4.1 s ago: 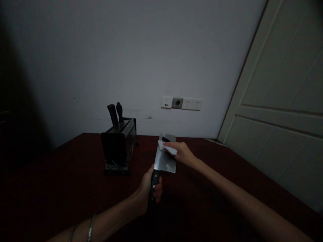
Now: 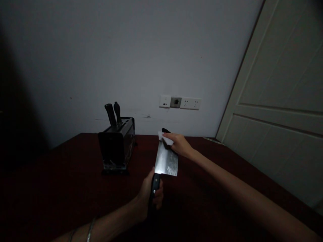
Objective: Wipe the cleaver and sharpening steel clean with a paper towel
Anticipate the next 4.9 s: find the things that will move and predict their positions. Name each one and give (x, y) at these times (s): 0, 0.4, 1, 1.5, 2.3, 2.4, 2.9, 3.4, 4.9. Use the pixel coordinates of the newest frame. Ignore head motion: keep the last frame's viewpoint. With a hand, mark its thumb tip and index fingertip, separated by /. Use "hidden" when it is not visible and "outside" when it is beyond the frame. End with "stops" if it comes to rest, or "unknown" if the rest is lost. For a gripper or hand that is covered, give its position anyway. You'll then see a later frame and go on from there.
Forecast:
steel cleaver with black handle: (164, 166) (163, 164) (164, 165) (160, 154) (160, 162) (162, 161) (160, 162) (159, 156) (162, 163)
white paper towel with dark edge: (167, 139) (162, 147) (161, 148) (157, 159) (165, 156) (170, 140) (172, 156) (170, 172) (171, 146)
left hand: (153, 169)/(159, 185) (152, 166)/(159, 183) (153, 165)/(160, 183) (151, 164)/(158, 179) (151, 163)/(158, 180) (152, 164)/(159, 181) (151, 163)/(159, 179) (150, 163)/(157, 178) (153, 165)/(160, 180)
right hand: (169, 144)/(160, 137) (167, 150)/(157, 144) (164, 152)/(156, 147) (160, 162)/(151, 156) (168, 160)/(159, 153) (174, 146)/(165, 140) (174, 162)/(165, 154) (171, 180)/(160, 173) (169, 150)/(166, 146)

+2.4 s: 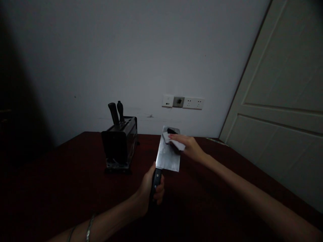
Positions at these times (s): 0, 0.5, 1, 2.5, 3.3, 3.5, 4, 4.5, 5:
steel cleaver with black handle: (166, 161) (163, 162) (162, 156) (165, 163) (162, 152) (165, 151) (168, 144) (166, 140) (171, 141)
white paper towel with dark edge: (174, 140) (175, 156) (173, 172) (174, 146) (167, 164) (160, 170) (165, 162) (164, 156) (163, 158)
left hand: (154, 164)/(162, 181) (154, 163)/(162, 179) (153, 162)/(160, 178) (155, 165)/(163, 180) (168, 175)/(162, 178) (169, 182)/(164, 182) (170, 174)/(168, 175) (167, 167)/(162, 170) (170, 171)/(166, 172)
right hand: (177, 146)/(168, 140) (178, 162)/(168, 155) (174, 180)/(163, 173) (172, 150)/(169, 146) (167, 165)/(160, 164) (162, 169)/(155, 168) (168, 164)/(161, 163) (164, 157)/(159, 158) (165, 159)/(159, 159)

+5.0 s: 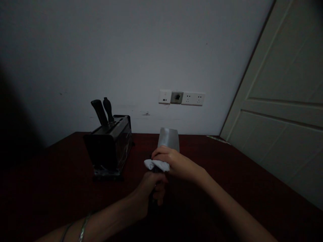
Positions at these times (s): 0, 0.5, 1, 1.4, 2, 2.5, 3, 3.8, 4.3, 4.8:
steel cleaver with black handle: (167, 144) (166, 143) (164, 144) (164, 145) (160, 144) (160, 147) (165, 144) (168, 142) (157, 140) (156, 143)
white paper towel with dark edge: (157, 165) (156, 166) (154, 166) (160, 166) (158, 166) (164, 165) (159, 168) (161, 170) (180, 159) (182, 175)
left hand: (165, 181)/(160, 182) (164, 179)/(161, 179) (164, 177)/(160, 177) (166, 180)/(159, 179) (165, 173)/(158, 176) (165, 177)/(159, 178) (165, 182)/(162, 179) (167, 182)/(163, 182) (161, 166)/(153, 168) (161, 165)/(153, 168)
right hand: (159, 167)/(152, 167) (158, 167)/(152, 167) (157, 168)/(152, 167) (165, 167)/(156, 170) (161, 166)/(152, 165) (167, 166)/(157, 167) (162, 167)/(153, 168) (163, 167)/(153, 168) (178, 163)/(167, 161) (182, 176)/(182, 181)

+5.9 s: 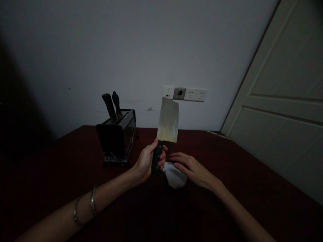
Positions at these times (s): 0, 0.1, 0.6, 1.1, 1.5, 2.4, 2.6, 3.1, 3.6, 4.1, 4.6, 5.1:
steel cleaver with black handle: (166, 133) (166, 133) (165, 136) (168, 137) (167, 135) (166, 134) (168, 136) (168, 139) (170, 142) (172, 141) (173, 139) (172, 142)
white paper towel with dark edge: (175, 175) (175, 175) (175, 175) (175, 175) (175, 175) (175, 175) (175, 175) (175, 175) (175, 175) (175, 175) (175, 175) (176, 183)
left hand: (158, 140)/(167, 149) (158, 139)/(167, 149) (158, 141)/(165, 149) (160, 142)/(166, 149) (162, 140)/(167, 147) (168, 143)/(170, 148) (169, 144)/(169, 150) (171, 145)/(168, 150) (174, 147)/(169, 153) (173, 146)/(175, 152) (168, 153)/(176, 160) (176, 180)/(182, 177)
right hand: (175, 165)/(168, 161) (176, 164)/(169, 162) (175, 165)/(171, 165) (174, 167)/(175, 174) (174, 166)/(175, 175) (176, 154)/(169, 159) (172, 152)/(167, 158) (170, 149)/(166, 154) (170, 150)/(168, 156) (180, 150)/(174, 158) (183, 148)/(177, 156) (182, 153)/(179, 156)

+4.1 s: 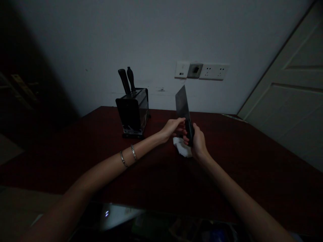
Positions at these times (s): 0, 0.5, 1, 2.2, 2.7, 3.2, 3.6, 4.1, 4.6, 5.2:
steel cleaver with black handle: (185, 114) (186, 112) (185, 115) (185, 116) (185, 116) (185, 104) (190, 114) (188, 102) (186, 99) (195, 101)
white paper towel with dark edge: (183, 147) (183, 147) (185, 153) (170, 105) (191, 87) (192, 116) (186, 106) (195, 119) (192, 120) (188, 105)
left hand: (185, 119)/(187, 125) (180, 126)/(187, 132) (186, 149)/(192, 147) (169, 105)/(172, 104) (187, 96)/(193, 90) (185, 124)/(198, 120) (186, 108)/(190, 105) (193, 130)/(205, 119) (198, 125)/(205, 117) (188, 115)/(196, 113)
right hand: (192, 122)/(186, 129) (195, 120)/(189, 127) (194, 126)/(191, 127) (192, 126)/(191, 128) (191, 126)/(190, 130) (193, 125)/(192, 128) (195, 122)/(191, 128) (196, 123)/(193, 131) (197, 121)/(192, 131) (200, 121)/(195, 127)

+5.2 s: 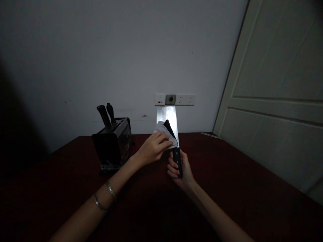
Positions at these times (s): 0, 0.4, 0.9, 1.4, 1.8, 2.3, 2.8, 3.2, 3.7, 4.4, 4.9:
steel cleaver with black handle: (171, 132) (164, 129) (161, 128) (160, 128) (162, 131) (160, 132) stops
white paper towel with dark edge: (166, 134) (164, 133) (162, 137) (159, 136) (159, 133) (159, 132) (165, 133) (163, 133) (165, 133) (165, 133) (167, 132)
left hand: (166, 146)/(173, 144) (167, 149)/(173, 144) (165, 148)/(170, 144) (162, 147)/(168, 145) (162, 151)/(166, 145) (159, 145)/(164, 146) (162, 145)/(171, 136) (163, 145)/(172, 136) (166, 145)/(174, 135) stops
right hand: (178, 151)/(174, 157) (173, 147)/(169, 155) (170, 146)/(166, 157) (171, 147)/(166, 157) (172, 147)/(167, 156) (170, 147)/(165, 157) (169, 148)/(165, 157) (168, 148)/(163, 158) (169, 148)/(164, 157) stops

